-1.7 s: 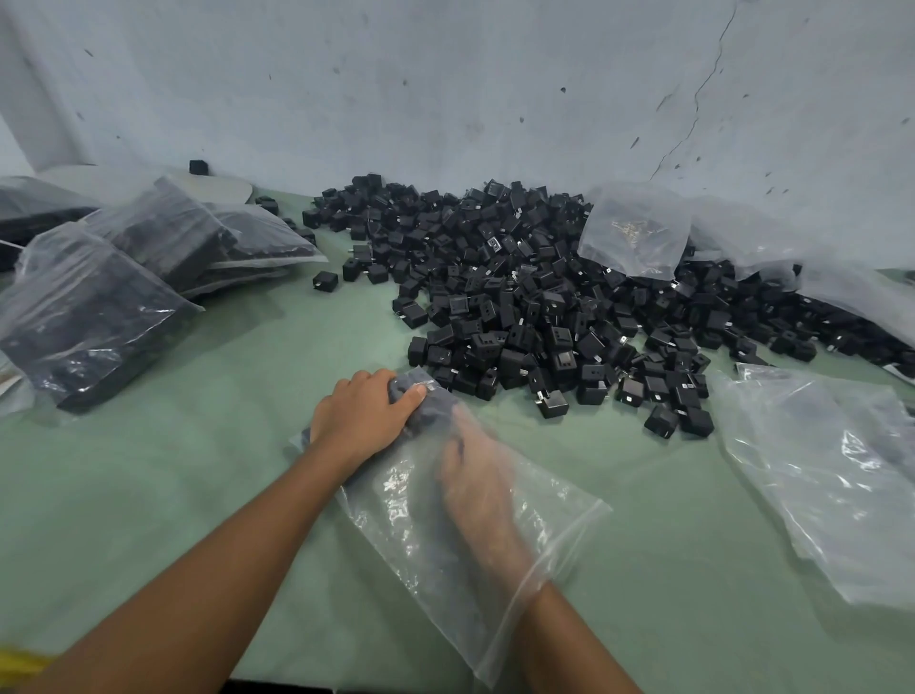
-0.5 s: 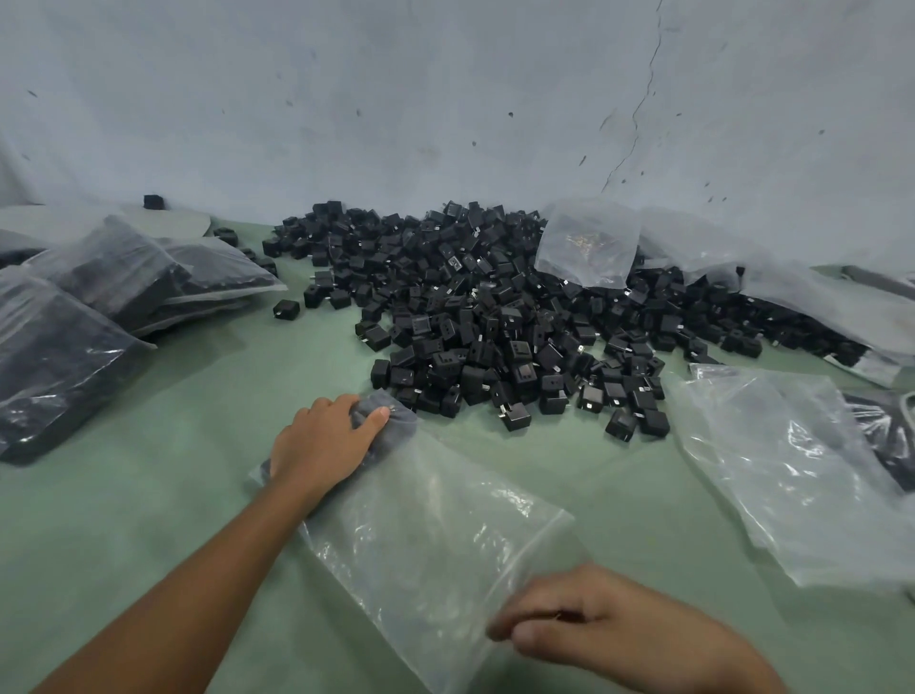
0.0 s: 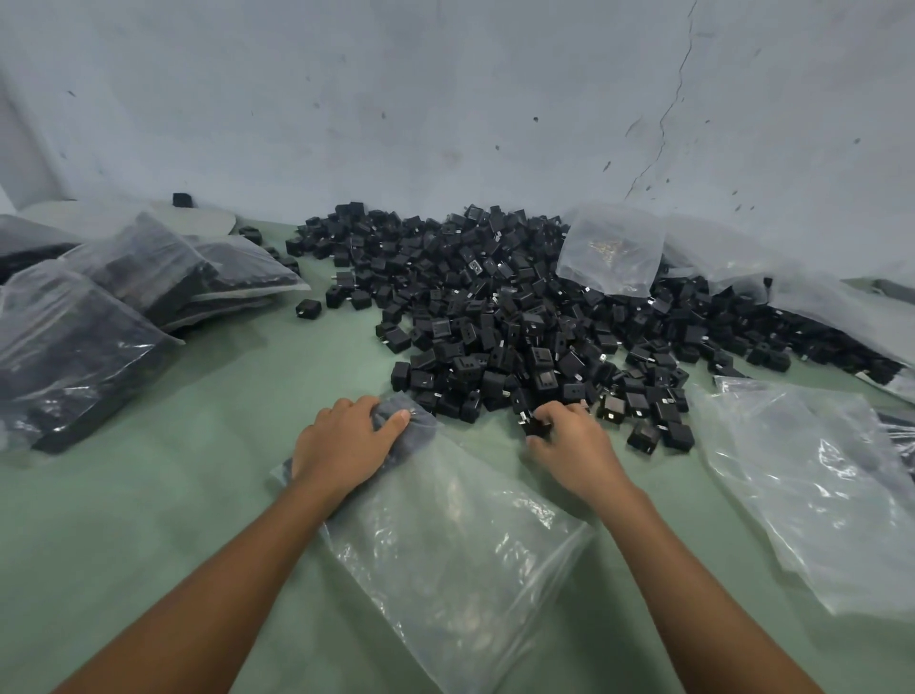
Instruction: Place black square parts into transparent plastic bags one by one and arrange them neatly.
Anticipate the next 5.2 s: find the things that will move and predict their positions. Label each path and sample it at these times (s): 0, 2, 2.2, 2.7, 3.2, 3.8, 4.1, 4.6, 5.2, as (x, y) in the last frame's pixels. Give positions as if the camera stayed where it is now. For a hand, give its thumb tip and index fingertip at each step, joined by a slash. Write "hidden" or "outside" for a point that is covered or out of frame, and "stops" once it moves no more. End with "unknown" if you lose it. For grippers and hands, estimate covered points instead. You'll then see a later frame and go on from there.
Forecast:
transparent zip bag: (436, 532) hidden hidden hidden (433, 513) stops
black square part: (538, 426) hidden hidden hidden (363, 516) (349, 523) stops
black square part: (522, 412) (522, 412) (522, 412) (522, 412) (522, 412) (522, 412) (522, 412) (528, 415) (657, 549)

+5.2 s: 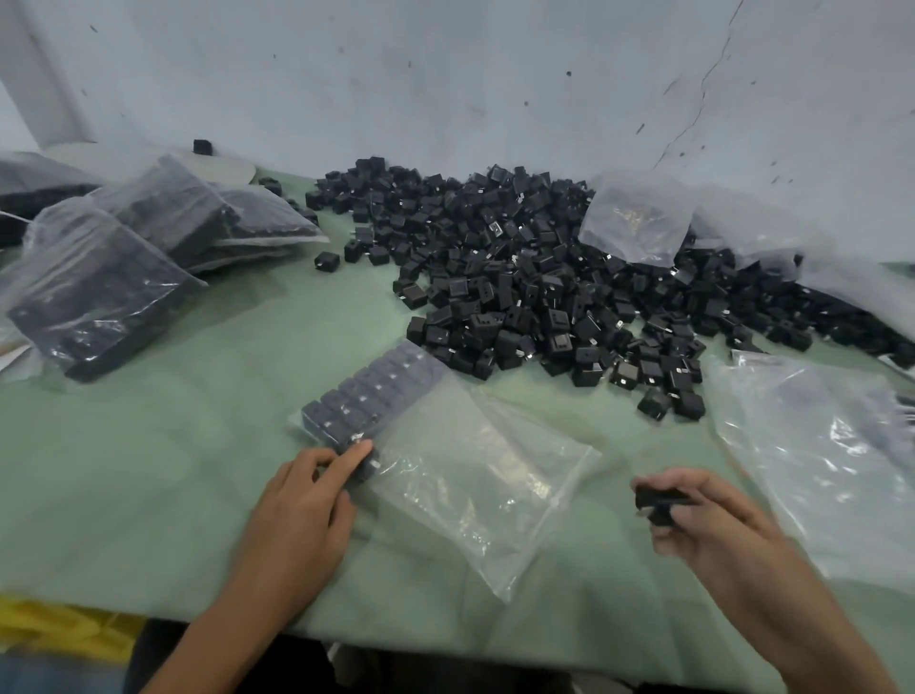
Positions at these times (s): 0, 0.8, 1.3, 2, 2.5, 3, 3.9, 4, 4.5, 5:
black square part: (662, 504) (426, 432) (398, 447) (396, 448) (400, 449) (395, 451) hidden hidden hidden hidden
black square part: (655, 405) (655, 405) (655, 405) (655, 405) (655, 405) (655, 405) (660, 419) (661, 429) (536, 521) (429, 429)
left hand: (343, 495)/(361, 448) (342, 499)/(364, 448) (342, 502)/(362, 448) (343, 500)/(365, 447) (339, 508)/(377, 449) (357, 474)/(379, 438) (361, 492)/(381, 441) stops
right hand: (677, 521)/(652, 502) (419, 436)/(413, 434) (386, 461)/(377, 462) (394, 443)/(391, 416) (404, 454)/(394, 443) (364, 450)/(379, 413) (643, 422)/(646, 406) (657, 431)/(649, 414) (534, 545)/(521, 509) (413, 436)/(416, 414)

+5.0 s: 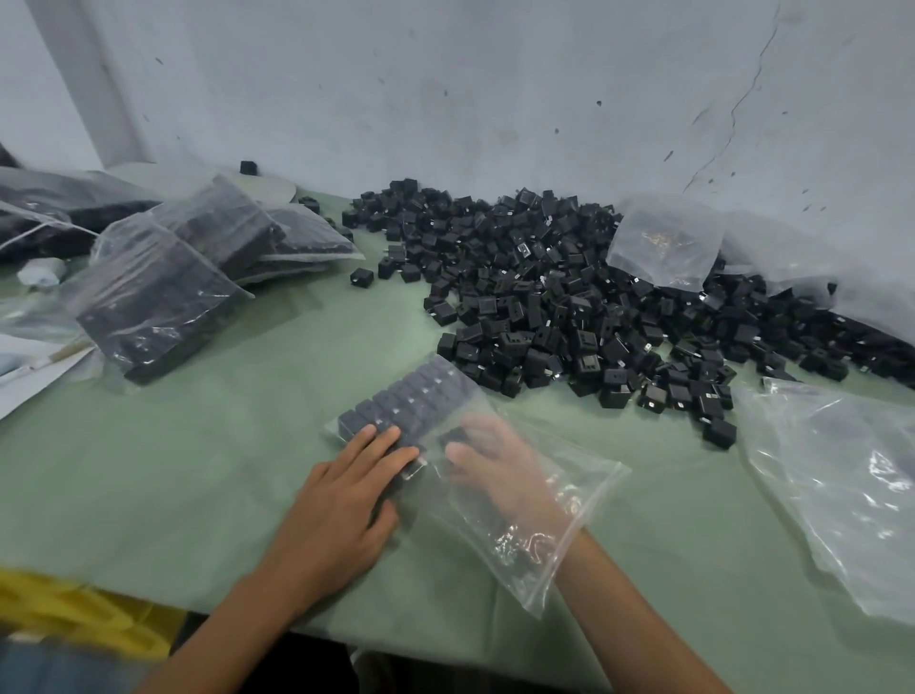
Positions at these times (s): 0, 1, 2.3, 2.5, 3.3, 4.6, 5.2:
black square part: (460, 441) (434, 449) hidden hidden hidden hidden hidden
black square part: (515, 343) (515, 343) (513, 340) (543, 335) (607, 548) (465, 441) (445, 435)
left hand: (390, 501)/(415, 450) (408, 469)/(420, 432) (407, 461)/(423, 429) (407, 461)/(423, 430) (410, 463)/(422, 428) (411, 461)/(419, 425) (425, 451)/(433, 428)
right hand: (444, 447)/(447, 426) (401, 471)/(382, 443) (508, 348)/(509, 323) (521, 335)/(531, 328) (570, 572)/(577, 544) (450, 438)/(448, 431) (471, 461)/(458, 433)

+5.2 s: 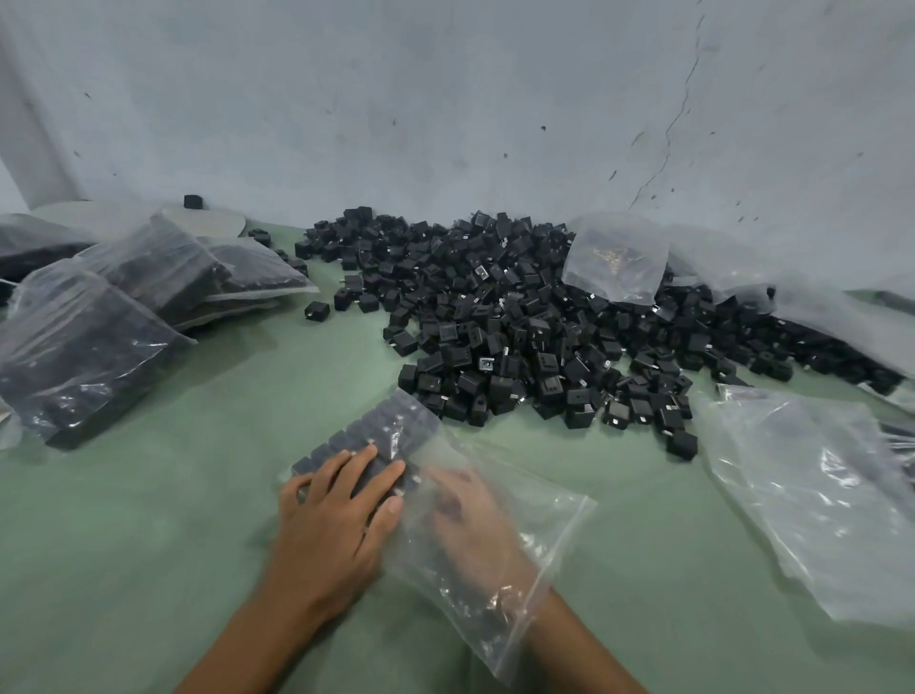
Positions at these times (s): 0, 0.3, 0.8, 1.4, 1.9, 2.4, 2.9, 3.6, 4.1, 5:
black square part: (579, 398) (579, 398) (581, 391) (678, 587) (487, 541) (447, 460) (431, 465) (430, 476) hidden hidden
black square part: (579, 418) (579, 418) (579, 418) (579, 418) (579, 418) (579, 418) (579, 418) (579, 418) (579, 418) (613, 442)
left hand: (389, 496)/(397, 468) (388, 497)/(396, 473) (387, 496)/(399, 472) (388, 493)/(396, 466) (390, 492)/(398, 464) (388, 492)/(396, 465) (387, 493)/(397, 464) (408, 415)/(383, 396) (422, 425)/(378, 393) (418, 421)/(381, 395)
right hand: (440, 499)/(424, 471) (572, 587)/(552, 589) (566, 399)/(576, 381) (665, 573)/(641, 561) (483, 536)/(474, 515) (439, 464)/(436, 444) (434, 464)/(428, 436) (409, 481)/(416, 449) (426, 504)/(428, 454) (605, 445)/(616, 430)

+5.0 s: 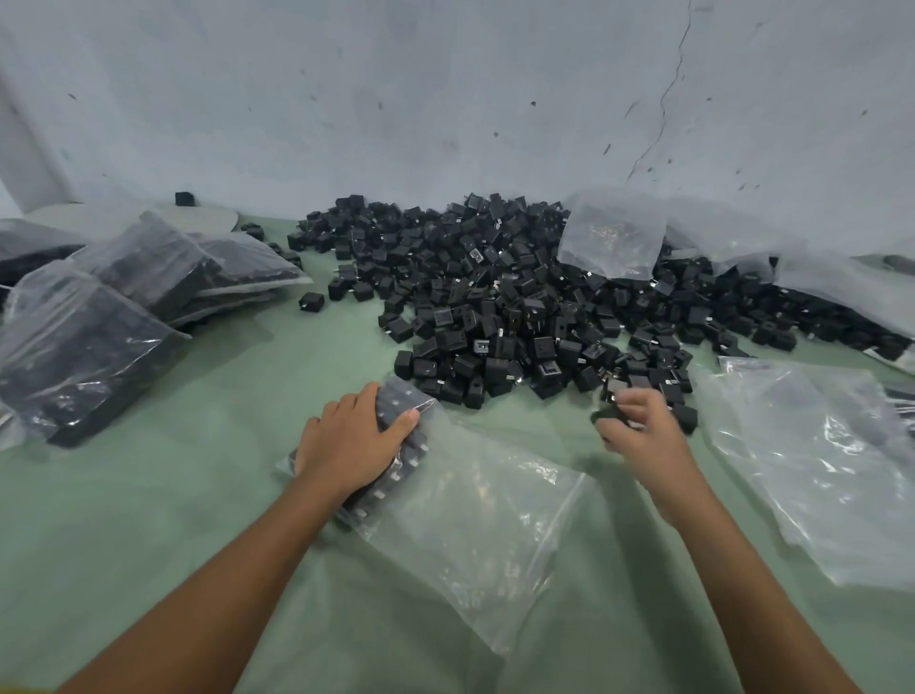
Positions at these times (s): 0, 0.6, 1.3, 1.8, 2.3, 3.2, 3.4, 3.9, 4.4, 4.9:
black square part: (610, 419) (501, 523) (458, 442) (432, 437) hidden hidden hidden hidden hidden hidden
left hand: (413, 406)/(376, 383) (415, 408)/(377, 384) (415, 409)/(379, 388) (414, 409)/(379, 388) (427, 402)/(381, 391) (431, 408)/(385, 412) (431, 404)/(388, 403) (432, 407)/(384, 389) stops
right hand: (602, 422)/(612, 407) (485, 529)/(504, 517) (455, 447)/(448, 429) (448, 436)/(444, 417) (450, 447)/(440, 434) unknown

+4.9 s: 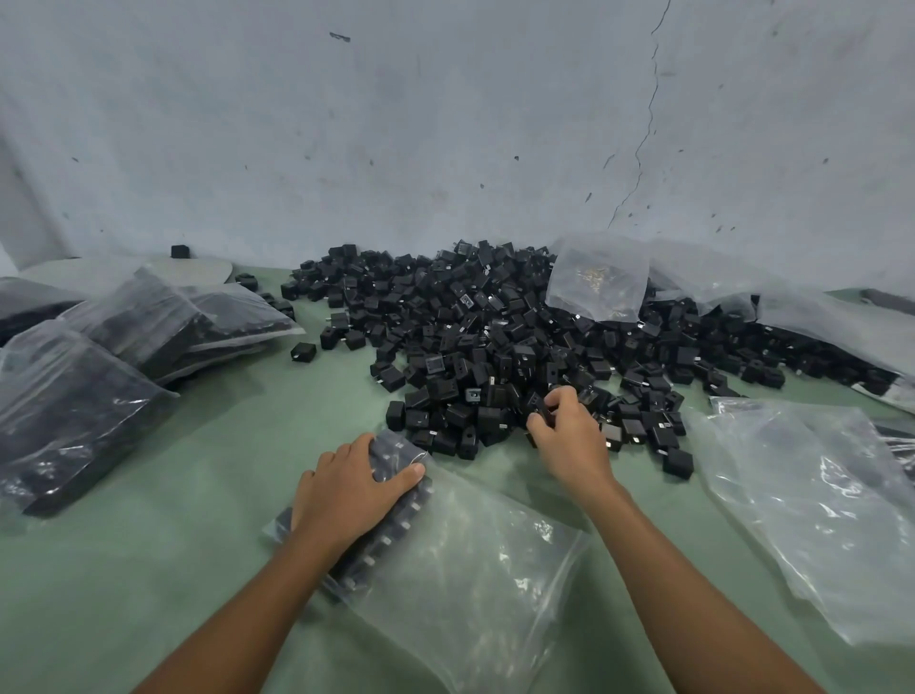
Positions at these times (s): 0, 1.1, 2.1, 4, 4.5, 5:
transparent zip bag: (436, 561) (435, 557) (432, 553) (425, 567) (429, 568) (416, 577)
black square part: (549, 411) (453, 513) (455, 505) hidden hidden hidden
left hand: (423, 460)/(380, 445) (424, 461)/(378, 441) (423, 461)/(374, 440) (533, 590)/(538, 565) (532, 600)/(544, 564) (501, 638)/(501, 615)
right hand: (534, 412)/(544, 407) (450, 532)/(439, 519) (446, 503)/(448, 495) unknown

